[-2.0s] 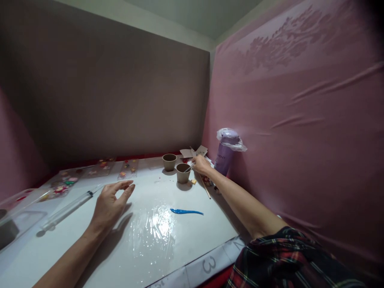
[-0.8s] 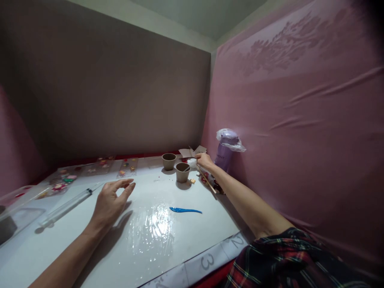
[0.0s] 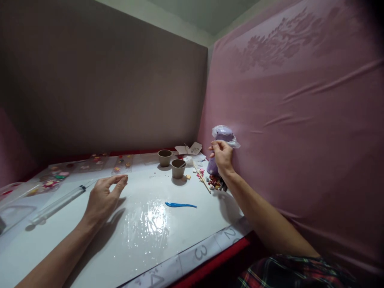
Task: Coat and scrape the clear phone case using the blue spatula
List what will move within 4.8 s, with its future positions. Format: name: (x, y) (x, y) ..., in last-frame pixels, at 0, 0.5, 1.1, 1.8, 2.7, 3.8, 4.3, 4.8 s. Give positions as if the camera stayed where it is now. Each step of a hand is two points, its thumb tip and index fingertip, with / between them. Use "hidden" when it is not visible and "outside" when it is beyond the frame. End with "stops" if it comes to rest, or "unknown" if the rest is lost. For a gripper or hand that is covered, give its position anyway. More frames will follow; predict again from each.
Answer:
left hand: (126, 178)/(127, 180) (122, 175)/(124, 183) (121, 175)/(123, 181) (119, 176)/(121, 182) (121, 176)/(122, 184) (121, 176)/(121, 181) (86, 156)/(95, 165) (182, 152)/(178, 153)

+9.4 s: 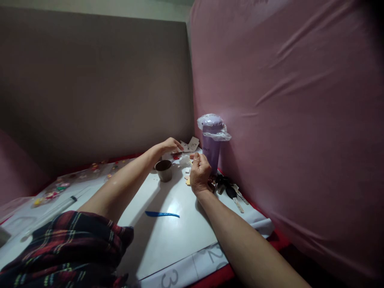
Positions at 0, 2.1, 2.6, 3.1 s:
right hand: (198, 153)/(190, 157) (133, 114)/(147, 133) (153, 147)/(163, 156) (164, 143)/(172, 149)

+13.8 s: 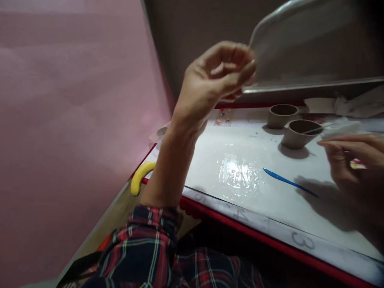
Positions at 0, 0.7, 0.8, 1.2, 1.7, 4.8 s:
clear plastic phone case: (315, 52) (268, 135) (272, 170) (319, 247) (250, 177) (255, 159)
left hand: (254, 75)/(250, 70) (215, 150)/(206, 142) (214, 178)/(211, 176) (238, 221)/(242, 224) (203, 166)/(200, 163) (229, 140)/(227, 136)
right hand: (324, 148)/(322, 145) (339, 148)/(328, 149) (339, 148)/(329, 151) (336, 152)/(329, 153) (332, 149)/(321, 151) (138, 285)/(145, 240)

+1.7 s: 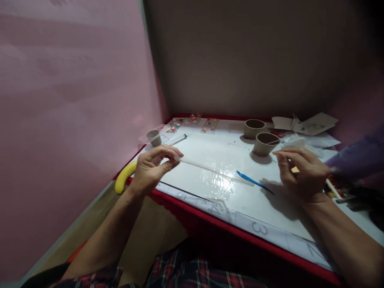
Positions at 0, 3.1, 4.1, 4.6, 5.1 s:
clear plastic phone case: (215, 171) (224, 160) (207, 163) (217, 152) (220, 147)
left hand: (181, 162)/(178, 159) (205, 144)/(204, 141) (196, 145)/(195, 144) (201, 145)/(204, 128) (204, 142)/(202, 143)
right hand: (278, 156)/(271, 156) (118, 229)/(126, 209) (216, 158)/(215, 156) (231, 150)/(231, 148) (234, 154)/(236, 145)

